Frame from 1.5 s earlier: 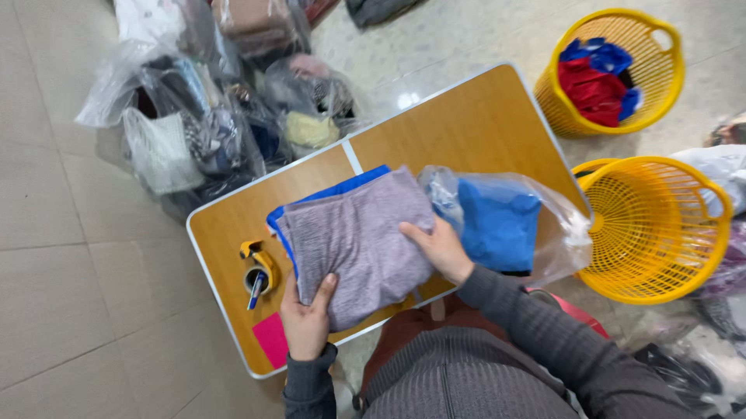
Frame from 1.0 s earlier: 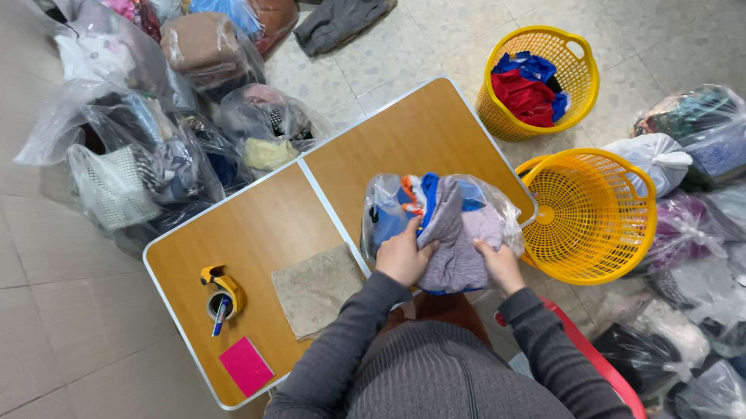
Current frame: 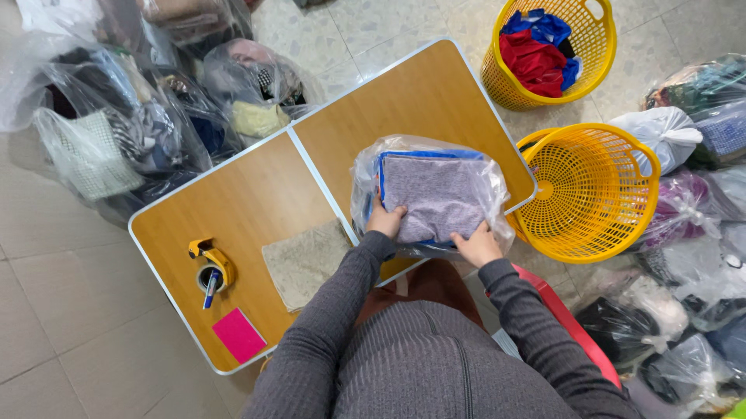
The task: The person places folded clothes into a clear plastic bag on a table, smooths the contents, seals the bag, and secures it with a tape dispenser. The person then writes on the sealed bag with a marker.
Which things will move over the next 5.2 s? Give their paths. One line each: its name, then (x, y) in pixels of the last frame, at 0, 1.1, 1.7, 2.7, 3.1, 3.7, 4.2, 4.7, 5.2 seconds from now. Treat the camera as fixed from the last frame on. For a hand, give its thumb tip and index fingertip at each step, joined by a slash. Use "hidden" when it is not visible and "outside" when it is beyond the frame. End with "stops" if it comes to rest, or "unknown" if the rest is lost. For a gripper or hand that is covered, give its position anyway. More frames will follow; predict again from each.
folded purple and blue clothes: (434, 198) (416, 198) (433, 197) (411, 199) (421, 204) stops
left hand: (404, 208)/(379, 192) (382, 239)/(355, 211) (415, 196)/(392, 161) (470, 244)/(481, 209) (457, 241)/(476, 209) (442, 209)/(437, 178) (444, 209)/(440, 176) (425, 244)/(436, 227) (315, 276)/(310, 261)
right hand: (454, 234)/(492, 219) (415, 245)/(439, 209) (432, 232)/(463, 197) (473, 206)/(512, 169) (461, 200)/(497, 164) (435, 243)/(461, 199) (436, 239)/(462, 197) (452, 206)/(473, 171) (321, 269)/(316, 258)

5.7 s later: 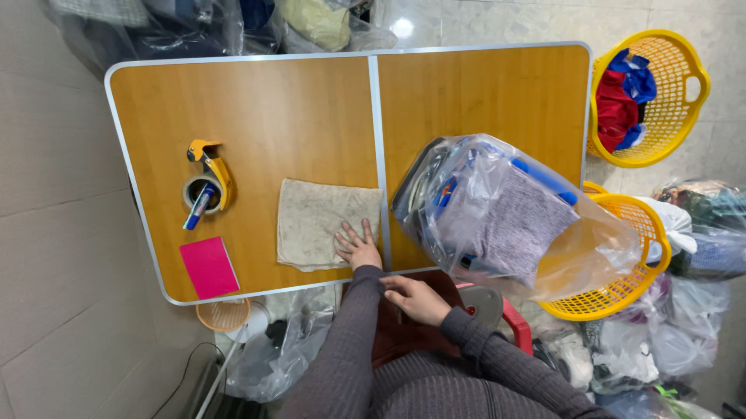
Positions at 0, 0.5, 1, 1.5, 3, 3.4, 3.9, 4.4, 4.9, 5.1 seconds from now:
clear plastic bag: (511, 219) (511, 219) (511, 219) (511, 219) (523, 209) (518, 208) (536, 220) (524, 225) (540, 236) (547, 238)
folded beige garment: (328, 225) (365, 223) (384, 235) (596, 210) (541, 214) (536, 215) (550, 224) (552, 233) (596, 246) (596, 246)
left hand: (363, 242)/(361, 213) (388, 280)/(374, 247) (341, 226)/(351, 219) (601, 244)/(603, 206) (513, 140)/(508, 139) (489, 119)/(499, 116) (502, 238)/(497, 226) (465, 268)/(457, 271) (527, 274)/(520, 270) (555, 288)/(575, 272)
right hand: (387, 293)/(381, 281) (368, 245)/(376, 238) (454, 271)/(440, 236) (601, 222)/(610, 207) (558, 211)/(571, 192) (506, 234)/(498, 198) (510, 261)/(530, 224) (478, 257)/(474, 224) (541, 271)/(560, 244) (587, 283)/(626, 275)

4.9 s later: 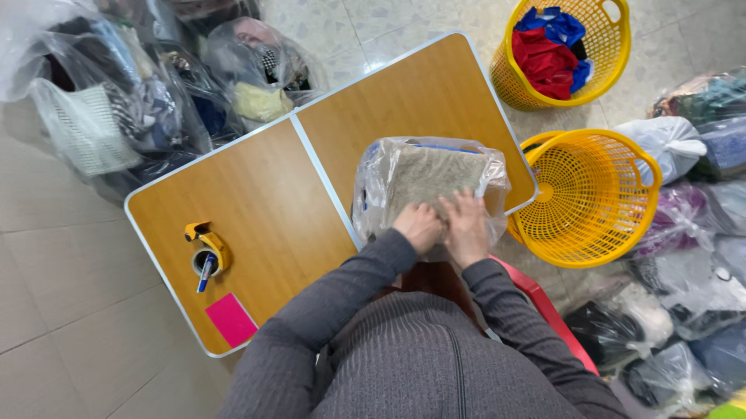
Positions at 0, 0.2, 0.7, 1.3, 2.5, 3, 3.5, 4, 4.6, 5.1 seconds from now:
clear plastic bag: (430, 196) (438, 195) (438, 193) (436, 192) (433, 186) (424, 171) (424, 171) (424, 171) (424, 171) (434, 159)
left hand: (433, 232)/(430, 232) (468, 239)/(483, 219) (460, 241)/(471, 220) (474, 219)/(475, 187) (457, 230)/(470, 196) (434, 187)/(418, 153) (429, 183)/(415, 149) (422, 180)/(412, 142) (395, 192)/(374, 158) (385, 166)/(370, 174)
right hand: (446, 227)/(442, 195) (489, 224)/(517, 204) (499, 230)/(498, 221) (503, 208)/(496, 202) (497, 190)/(495, 187) (440, 216)/(441, 174) (428, 220)/(439, 179) (427, 206)/(433, 166) (410, 204)/(407, 159) (416, 202)/(385, 162)

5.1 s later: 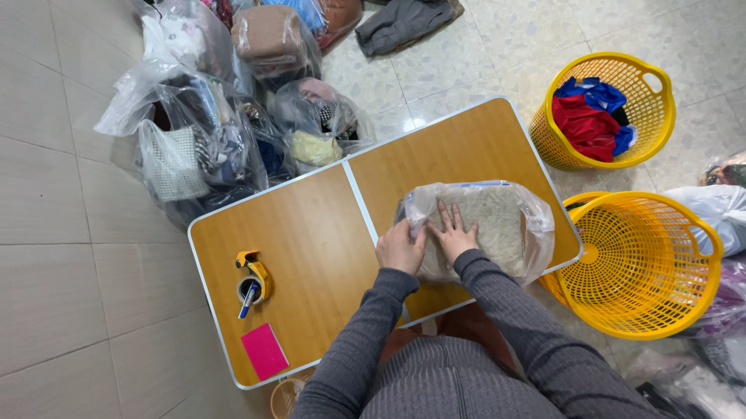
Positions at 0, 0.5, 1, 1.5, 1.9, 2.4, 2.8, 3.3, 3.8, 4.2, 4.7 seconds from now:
clear plastic bag: (473, 232) (476, 228) (475, 232) (467, 253) (483, 251) (505, 258) (518, 260) (501, 269) (469, 267) (463, 270) (465, 271)
left hand: (425, 228)/(411, 234) (431, 238)/(412, 217) (434, 255)/(412, 223) (479, 289)/(493, 257) (504, 277)/(513, 233) (498, 295)/(516, 240) (494, 297)/(515, 244) (472, 273)/(460, 225) (476, 310)/(467, 253) (468, 311)/(464, 251) (469, 310)/(458, 250)
right hand: (452, 265)/(426, 222) (438, 237)/(433, 216) (443, 254)/(442, 211) (526, 239)/(546, 206) (542, 236)/(546, 231) (539, 249)/(545, 248) (547, 255)/(553, 256) (535, 266)/(549, 264) (465, 226)/(458, 194) (468, 239)/(468, 237) (468, 254)/(461, 241)

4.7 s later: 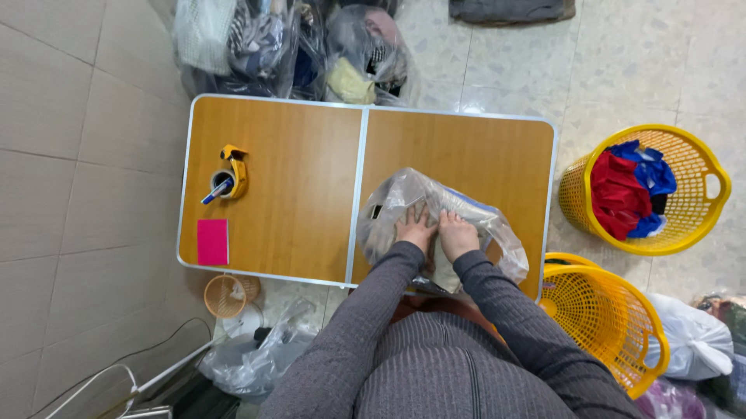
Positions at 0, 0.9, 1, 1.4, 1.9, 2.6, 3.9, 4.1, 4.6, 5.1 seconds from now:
left hand: (426, 273)/(439, 218) (426, 250)/(424, 248) (432, 245)/(431, 239) (463, 242)/(453, 205) (439, 235)/(438, 213) (410, 270)/(409, 268) (420, 202)/(413, 202) (415, 216)/(420, 224) (423, 247)/(426, 230) (407, 201)/(417, 187)
right hand: (446, 225)/(445, 211) (442, 229)/(449, 210) (450, 211)/(457, 207) (455, 200)/(460, 203) (453, 223)/(449, 212) (425, 263)/(451, 210) (441, 243)/(450, 217) (439, 245)/(449, 219) (449, 235)/(447, 220) (448, 231)/(448, 220)

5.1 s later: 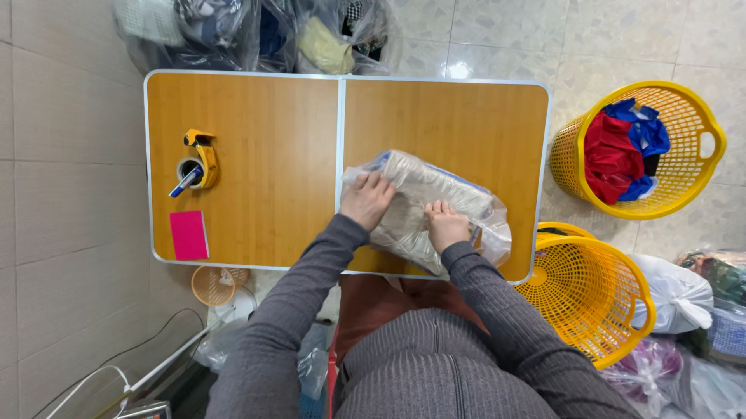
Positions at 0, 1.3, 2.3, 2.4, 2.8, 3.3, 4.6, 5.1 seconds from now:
clear plastic bag: (425, 213) (416, 213) (418, 217) (418, 217) (417, 218) (415, 218) (367, 190) (367, 190)
blue and white marker: (185, 182) (185, 182) (185, 182) (185, 182) (185, 182) (185, 182) (185, 182) (187, 198)
left hand: (384, 195)/(394, 178) (409, 233)/(410, 195) (413, 219)/(410, 175) (411, 219)/(410, 176) (414, 217)/(420, 190) (397, 229)/(398, 199) (196, 204)/(180, 194) (185, 216)/(178, 208)
right hand: (431, 220)/(431, 207) (418, 234)/(427, 197) (426, 224)/(423, 206) (426, 223)/(424, 206) (425, 223)/(423, 205) (422, 225)/(421, 205) (294, 252)/(315, 232) (282, 267)/(283, 238)

